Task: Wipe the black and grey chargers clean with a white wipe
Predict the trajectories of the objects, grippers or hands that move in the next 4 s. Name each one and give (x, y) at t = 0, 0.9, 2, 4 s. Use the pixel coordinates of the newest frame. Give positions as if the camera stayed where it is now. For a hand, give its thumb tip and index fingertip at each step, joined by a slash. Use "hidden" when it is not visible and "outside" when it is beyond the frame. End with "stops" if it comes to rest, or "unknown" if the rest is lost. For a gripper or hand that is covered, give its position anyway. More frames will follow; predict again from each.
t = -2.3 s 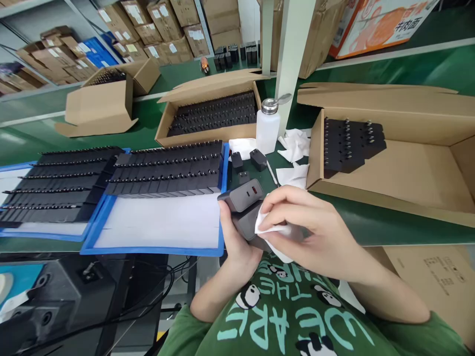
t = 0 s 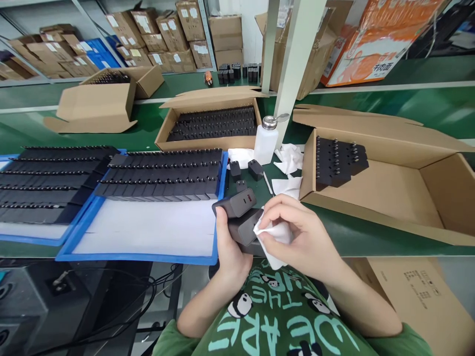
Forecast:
bunch of three grey chargers: (243, 217) (244, 218) (240, 226) (242, 231)
white wipe: (275, 240) (274, 239) (266, 210) (266, 210)
black tweezers: hidden hidden (308, 218) (348, 230)
left hand: (218, 206)/(240, 203) (220, 201)/(242, 198) (206, 201)/(241, 204) (211, 201)/(245, 208)
right hand: (263, 232)/(261, 232) (261, 230)/(269, 225) (306, 225)/(306, 212) (320, 231)/(319, 222)

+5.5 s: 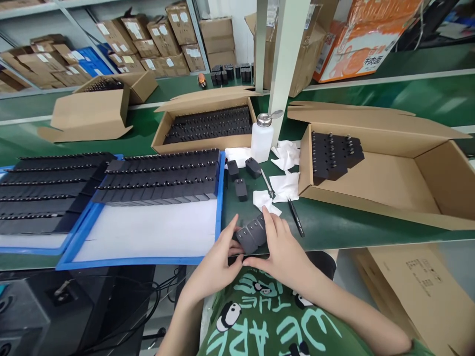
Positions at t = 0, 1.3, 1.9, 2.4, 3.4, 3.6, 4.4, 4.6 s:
bunch of three grey chargers: (251, 235) (358, 173) (355, 175) stops
black tweezers: (295, 218) (295, 218) (295, 218) (295, 218) (295, 218) (295, 218) (302, 208) (299, 205)
row of dark grey chargers: (184, 191) (184, 191) (182, 192) (183, 194) (264, 238) (265, 233) stops
left hand: (241, 252)/(236, 216) (217, 216)/(217, 204) (182, 199)/(178, 182) (185, 202)/(180, 185) (262, 249)/(254, 225) (256, 257)/(243, 216) (255, 247)/(253, 220) (256, 247)/(252, 221)
right hand: (245, 259)/(263, 204) (352, 189)/(358, 151) (191, 202)/(196, 175) (187, 200)/(190, 183) (265, 247)/(267, 224) (291, 237)/(291, 206) (308, 214)/(301, 207) (313, 213)/(305, 208)

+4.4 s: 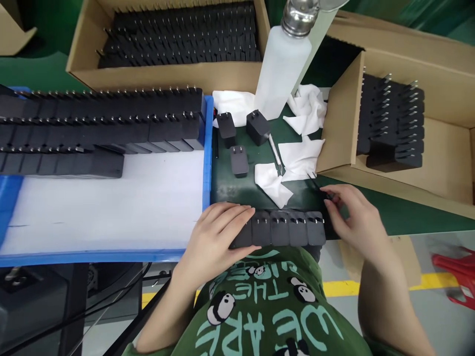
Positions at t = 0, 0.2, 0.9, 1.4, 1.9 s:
black tweezers: (322, 192) (320, 188) (324, 202) (324, 202) hidden
row of dark grey chargers: (273, 228) (272, 229) (270, 239) (272, 233) (266, 243)
left hand: (258, 244)/(257, 211) (259, 243)/(256, 211) (257, 255)/(252, 211) (254, 244)/(255, 213) (252, 253)/(243, 212)
right hand: (329, 200)/(320, 191) (338, 201)/(327, 193) (274, 148)/(273, 148) (347, 201)/(339, 194) (277, 181)/(273, 179)

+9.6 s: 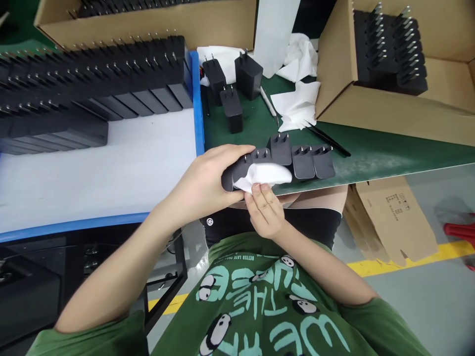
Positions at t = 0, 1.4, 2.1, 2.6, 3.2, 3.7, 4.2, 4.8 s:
white wipe: (263, 176) (306, 177) (254, 262) (305, 206) (337, 171) (330, 162) (302, 171) (290, 152)
left hand: (243, 186)/(253, 150) (243, 202)/(250, 139) (221, 191)/(225, 147) (266, 188)/(264, 136) (270, 186)/(269, 129) (265, 187)/(276, 138) (264, 177)/(276, 143) (270, 178)/(278, 143)
right hand: (249, 206)/(243, 197) (315, 178)/(321, 165) (285, 261)/(256, 256) unknown

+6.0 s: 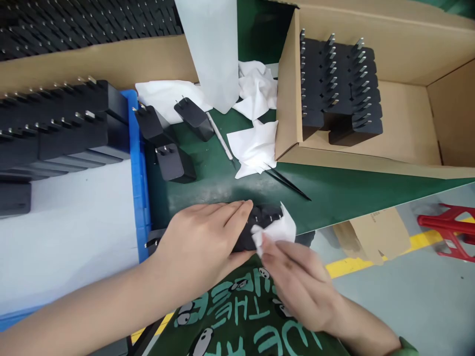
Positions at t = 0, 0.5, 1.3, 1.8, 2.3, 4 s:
white wipe: (276, 231) (261, 233) (153, 308) (155, 273) hidden (345, 187)
row of dark grey chargers: (241, 229) (216, 242) (209, 247) (219, 240) (226, 237) (168, 280)
left hand: (247, 236)/(251, 206) (176, 267)/(156, 216) (170, 265)/(153, 223) (163, 264)/(149, 230) (212, 264)/(195, 216) (90, 240)/(173, 235)
right hand: (276, 268)/(261, 259) (266, 257)/(247, 252) (186, 318)/(155, 326) (161, 311)/(157, 309) unknown

